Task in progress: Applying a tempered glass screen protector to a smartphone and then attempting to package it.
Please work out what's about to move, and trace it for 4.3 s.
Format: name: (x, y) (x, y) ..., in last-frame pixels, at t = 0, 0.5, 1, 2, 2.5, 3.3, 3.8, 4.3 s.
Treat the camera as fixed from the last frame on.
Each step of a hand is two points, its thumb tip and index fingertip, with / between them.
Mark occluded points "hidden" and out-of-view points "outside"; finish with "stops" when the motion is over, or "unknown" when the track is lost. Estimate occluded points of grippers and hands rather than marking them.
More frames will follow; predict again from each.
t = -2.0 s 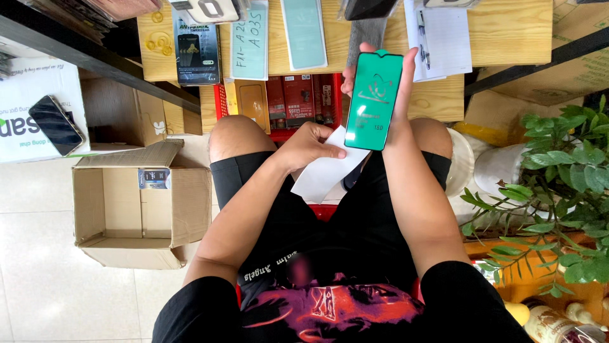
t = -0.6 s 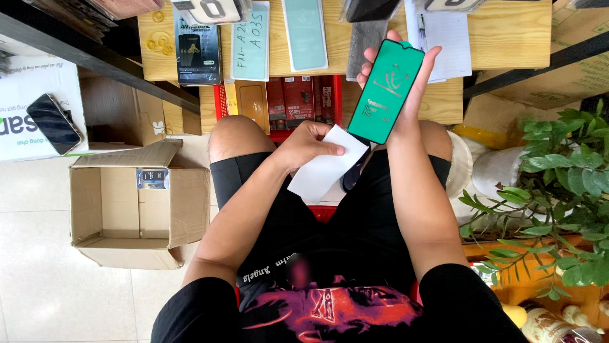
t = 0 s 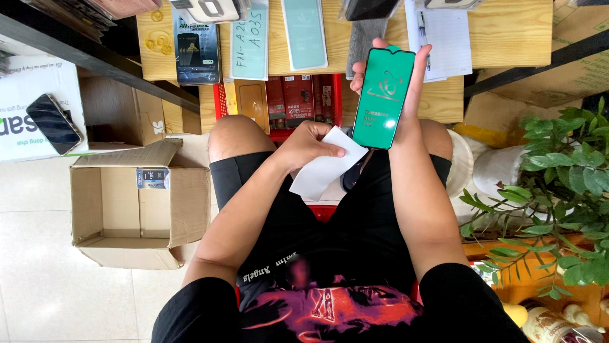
green tempered glass screen protector: (383, 98) (385, 96) (389, 98) (387, 103) (369, 95) hidden hidden hidden
white paper sleeve with handwriting: (327, 166) (330, 162) (333, 161) (330, 166) (340, 159) (321, 136) (316, 100) (322, 102)
left hand: (344, 154)/(345, 144) (344, 149)/(344, 146) (342, 148)/(345, 149) (343, 155)/(342, 156) (346, 144)/(351, 143) (328, 111)/(327, 111) (296, 95)/(282, 87) (316, 106)/(299, 100)
right hand: (429, 49)/(374, 46) (434, 50)/(379, 43) (437, 50)/(381, 46) (431, 55)/(374, 54) (411, 54)/(368, 46) (329, 94)/(322, 97) (328, 107)/(340, 103) (323, 107)/(339, 105)

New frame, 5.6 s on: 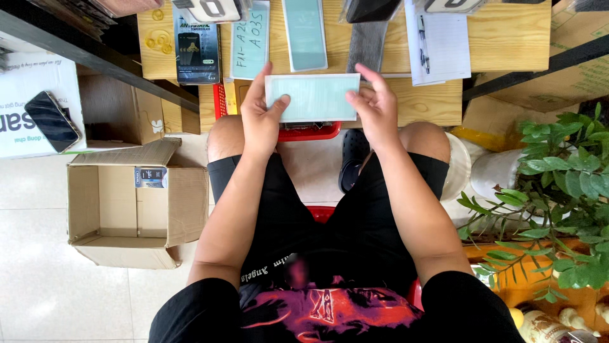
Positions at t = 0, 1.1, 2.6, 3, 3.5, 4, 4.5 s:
white paper sleeve with handwriting: (312, 97) (322, 102) (320, 101) (317, 101) (318, 73) (304, 45) (302, 30)
left hand: (286, 96)/(272, 67) (313, 108)/(298, 104) (296, 97)/(305, 100) (289, 90)/(301, 98) (289, 93)/(296, 82) (293, 99)/(286, 83) (299, 99)/(296, 85)
right hand: (344, 96)/(352, 73) (322, 108)/(349, 100) (340, 97)/(335, 107) (341, 97)/(333, 106) (332, 105)/(324, 90) (308, 82)/(303, 63) (314, 68)/(300, 55)

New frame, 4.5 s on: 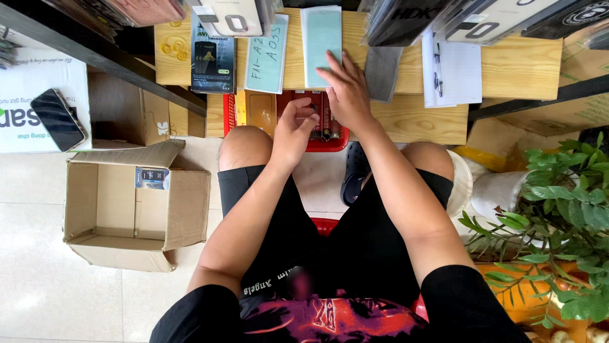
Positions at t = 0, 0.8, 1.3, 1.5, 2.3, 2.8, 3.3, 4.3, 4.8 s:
white paper sleeve with handwriting: (266, 54) (266, 54) (266, 54) (266, 54) (258, 57) (288, 71) (358, 120) (342, 113) (314, 131)
left hand: (315, 116)/(312, 101) (313, 49)/(297, 43) (297, 66)/(284, 57) (265, 74)/(253, 76) (259, 84)/(260, 91) (289, 108)/(283, 101) (292, 142)/(282, 117) (331, 109)/(332, 93) (293, 104)/(336, 106)
right hand: (330, 85)/(317, 71) (319, 96)/(324, 67) (317, 100)/(320, 71) (324, 94)/(318, 74) (382, 113)/(382, 109) (398, 157)/(407, 152) (357, 131)/(353, 123) (345, 123)/(339, 126) (316, 152)/(314, 165)

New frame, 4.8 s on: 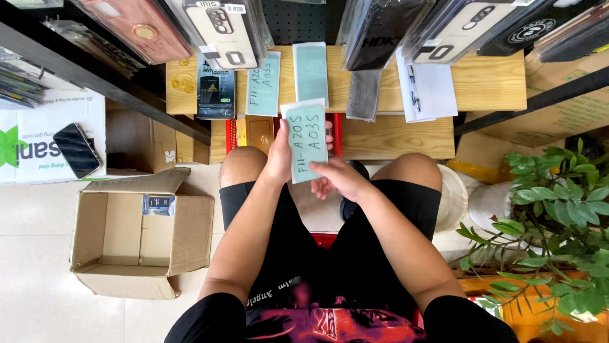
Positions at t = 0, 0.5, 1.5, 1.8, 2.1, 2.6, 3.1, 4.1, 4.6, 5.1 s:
white paper sleeve with handwriting: (306, 141) (318, 143) (339, 188) (338, 193) (339, 200) (330, 195) (325, 181) (279, 82) stops
green tempered glass screen protector: hidden (316, 102) (362, 146) (383, 140) (385, 148) (371, 165) (370, 161) (365, 146) (345, 160) (339, 163)
left hand: (286, 118)/(325, 119) (297, 121)/(334, 132) (335, 158)/(366, 182) (340, 172)/(365, 186) (349, 180)/(361, 190) (344, 169)/(345, 178) (333, 151)/(342, 167) (275, 72)/(263, 65) (332, 138)/(348, 136) (324, 139)/(347, 143)
right hand: (310, 162)/(309, 175) (313, 164)/(317, 168) (387, 151)/(361, 118) (422, 121)/(401, 97) (425, 120)/(396, 100) (392, 124)/(354, 115) (393, 121)/(354, 113) (394, 110)/(362, 102) (374, 125)/(346, 112) (363, 128)/(337, 116)

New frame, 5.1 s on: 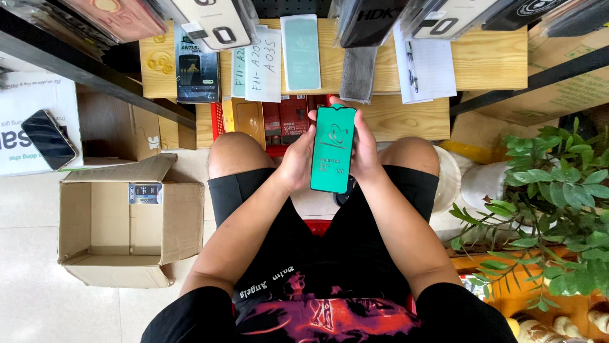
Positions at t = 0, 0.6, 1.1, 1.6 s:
green tempered glass screen protector: (333, 150) (328, 147) (304, 127) (296, 125)
left hand: (317, 124)/(341, 127) (317, 125)/(339, 128) (283, 112)/(322, 112) (271, 109)/(308, 102)
right hand: (359, 111)/(331, 98) (361, 113)/(335, 97) (335, 136)/(335, 104) (297, 181)/(281, 154)

